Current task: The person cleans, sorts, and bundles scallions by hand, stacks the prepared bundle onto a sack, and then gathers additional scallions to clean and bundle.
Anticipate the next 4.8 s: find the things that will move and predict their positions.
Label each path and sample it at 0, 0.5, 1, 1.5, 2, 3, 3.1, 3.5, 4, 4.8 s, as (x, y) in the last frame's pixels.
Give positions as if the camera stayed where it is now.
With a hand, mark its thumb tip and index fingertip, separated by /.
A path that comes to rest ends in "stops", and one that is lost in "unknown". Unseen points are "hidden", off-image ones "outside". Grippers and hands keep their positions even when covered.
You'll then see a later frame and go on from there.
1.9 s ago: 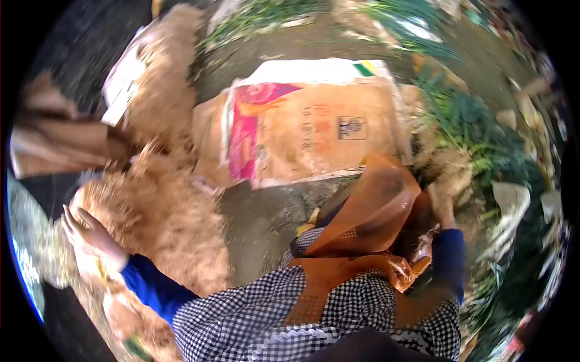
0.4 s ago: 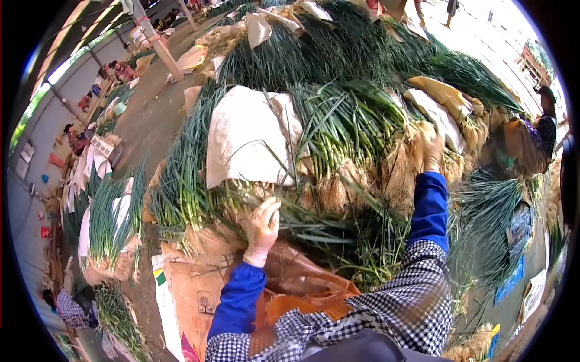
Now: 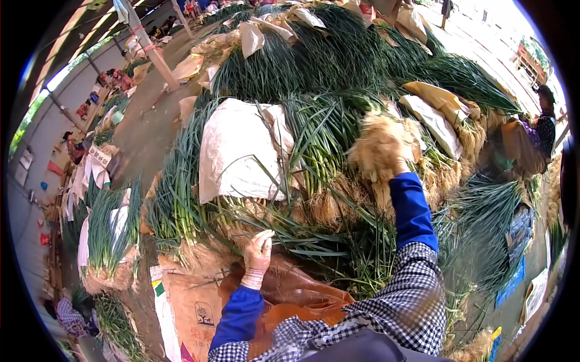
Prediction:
large bunch of untrimmed scallions: (379, 134) (302, 171) (293, 226) stops
bundle of cleaned scallions: hidden hidden (342, 168) (356, 204) (349, 204) (254, 182) (284, 203) (311, 224) (309, 217) (302, 234)
left hand: (270, 238)/(272, 233) (282, 243)/(282, 238) (295, 264)/(297, 261) (340, 274)/(343, 272) (325, 265)/(332, 272) (269, 242)/(274, 239) (297, 252)/(301, 249) (325, 275)/(326, 270) (313, 273)/(319, 268) (333, 277)/(334, 277)
right hand: (359, 145)/(365, 131) (316, 240)/(309, 229) (339, 181)/(334, 188) (341, 250)/(337, 252) (349, 281)/(348, 283) (309, 200)/(314, 202) (308, 239)/(309, 236) (316, 244)/(324, 241) (383, 266)/(391, 269) (332, 251)/(327, 250)

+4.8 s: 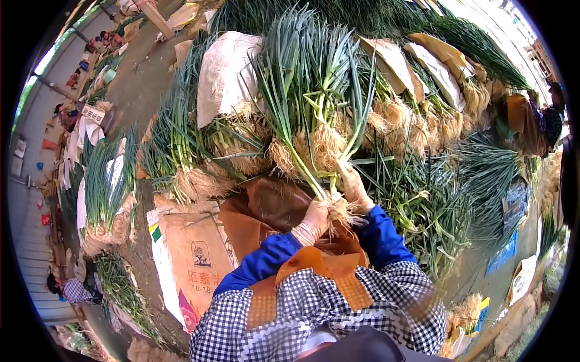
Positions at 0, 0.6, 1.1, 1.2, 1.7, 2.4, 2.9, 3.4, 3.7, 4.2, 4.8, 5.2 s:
bundle of cleaned scallions: (304, 149) (301, 152) (299, 131) (273, 114) (260, 136) (271, 146) (282, 148) (291, 146) (278, 128) (305, 142) stops
left hand: (335, 197)/(337, 197) (335, 202)/(332, 198) (311, 175)/(317, 175) (283, 165)/(290, 161) (330, 183)/(324, 178) (330, 197)/(327, 196) (347, 208)/(345, 199) (324, 192)/(333, 189) (295, 187)/(303, 176) (332, 195)/(332, 192) (323, 189)/(325, 186) (330, 196)/(330, 188)
right hand: (335, 168)/(330, 168) (333, 189)/(333, 178) (377, 193)/(384, 198) (360, 148)/(366, 156) (337, 166)/(336, 166) (415, 183)/(427, 178) (347, 173)/(348, 177) (379, 184)/(385, 187) (337, 156)/(343, 156) (387, 173)/(384, 182) (364, 204)/(371, 214) (344, 167)/(345, 157)

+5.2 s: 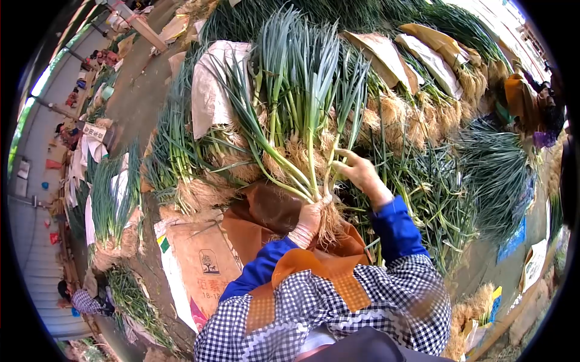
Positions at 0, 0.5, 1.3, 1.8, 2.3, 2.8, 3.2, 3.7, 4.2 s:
bundle of cleaned scallions: (299, 147) (297, 147) (288, 158) (287, 163) (284, 162) (283, 162) (204, 138) (274, 157) (277, 155)
left hand: (328, 197)/(327, 190) (320, 196)/(326, 192) (332, 210)/(330, 202) (323, 214)/(325, 208) (322, 213)/(324, 208) (319, 213)/(325, 203) (246, 199)/(243, 158) (323, 208)/(323, 202) (314, 205)/(320, 198)
right hand: (338, 167)/(339, 157) (405, 209)/(403, 214) (364, 192)/(364, 193) (326, 186)/(322, 189) (378, 195)/(384, 193) (379, 216)/(375, 216) (334, 136)/(339, 135) (314, 177)/(321, 181) (372, 186)/(383, 185)

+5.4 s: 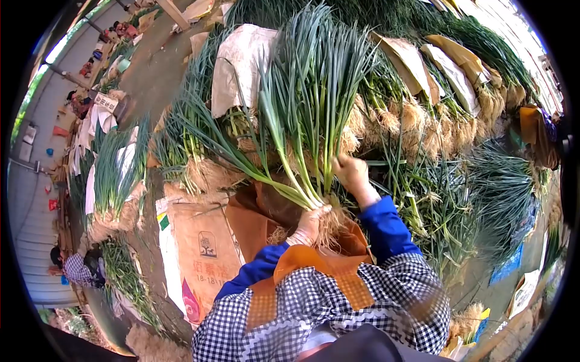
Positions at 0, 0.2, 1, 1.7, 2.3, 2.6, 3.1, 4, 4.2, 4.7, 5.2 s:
bundle of cleaned scallions: (292, 152) (291, 149) (294, 150) (293, 153) (291, 157) (293, 159) (268, 133) (296, 149) (299, 151) (299, 147) (296, 153)
left hand: (328, 206)/(327, 200) (322, 200)/(325, 191) (324, 207)/(336, 199) (321, 205)/(326, 198) (325, 207)/(325, 197) (326, 209)/(326, 197) (273, 188)/(298, 163) (338, 203)/(341, 197) (337, 206)/(340, 198) (334, 204)/(342, 197) (327, 208)/(332, 203)
right hand: (330, 164)/(338, 171) (374, 203)/(375, 212) (336, 148)/(323, 149) (348, 184)/(352, 183) (356, 204)/(361, 211) (324, 196)/(336, 196) (361, 166)/(367, 165) (373, 205)/(371, 209) (377, 193)/(381, 194) (379, 205)/(387, 207) (346, 161)/(353, 168)

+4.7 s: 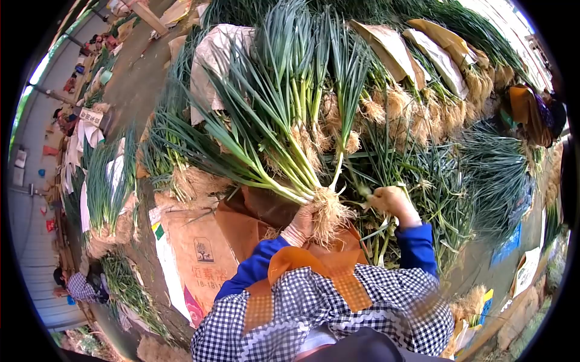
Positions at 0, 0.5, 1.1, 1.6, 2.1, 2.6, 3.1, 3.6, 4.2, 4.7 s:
bundle of cleaned scallions: (281, 147) (279, 152) (284, 144) (277, 149) (284, 147) (280, 151) (288, 145) (274, 147) (277, 154) (290, 159)
left hand: (322, 202)/(330, 194) (316, 206)/(321, 201) (307, 205)/(317, 196) (320, 197)/(327, 190) (324, 198)/(329, 189) (336, 200)/(331, 188) (326, 200)/(326, 191) (302, 208)/(309, 203) (302, 209)/(305, 204) (334, 228)/(328, 216)
right hand: (370, 198)/(378, 199) (331, 156)/(339, 163) (353, 149)/(351, 146) (337, 161)/(335, 163) (353, 206)/(361, 203) (337, 155)/(344, 157) (366, 178)/(364, 174) (331, 183)/(325, 185) (319, 150)/(314, 143) (308, 202)/(310, 164)

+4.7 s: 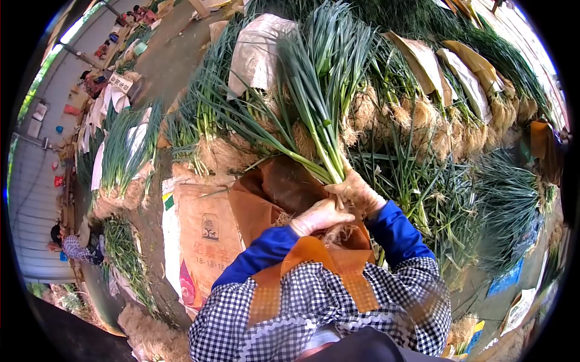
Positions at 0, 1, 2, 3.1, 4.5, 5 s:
bundle of cleaned scallions: (319, 145) (243, 113) (145, 243) (196, 261) (209, 261) (209, 261)
small bunch of scallions: hidden hidden hidden hidden (327, 80) (337, 94)
left hand: (350, 218)/(345, 207) (240, 112)/(255, 79) (107, 251)/(100, 234) (150, 276)/(148, 266) (247, 188)/(242, 185) (303, 159)/(311, 153)
right hand: (329, 188)/(337, 152) (399, 186)/(401, 173) (262, 180)/(258, 180) (187, 258)/(188, 263) (306, 110)/(322, 111) (343, 134)/(338, 133)

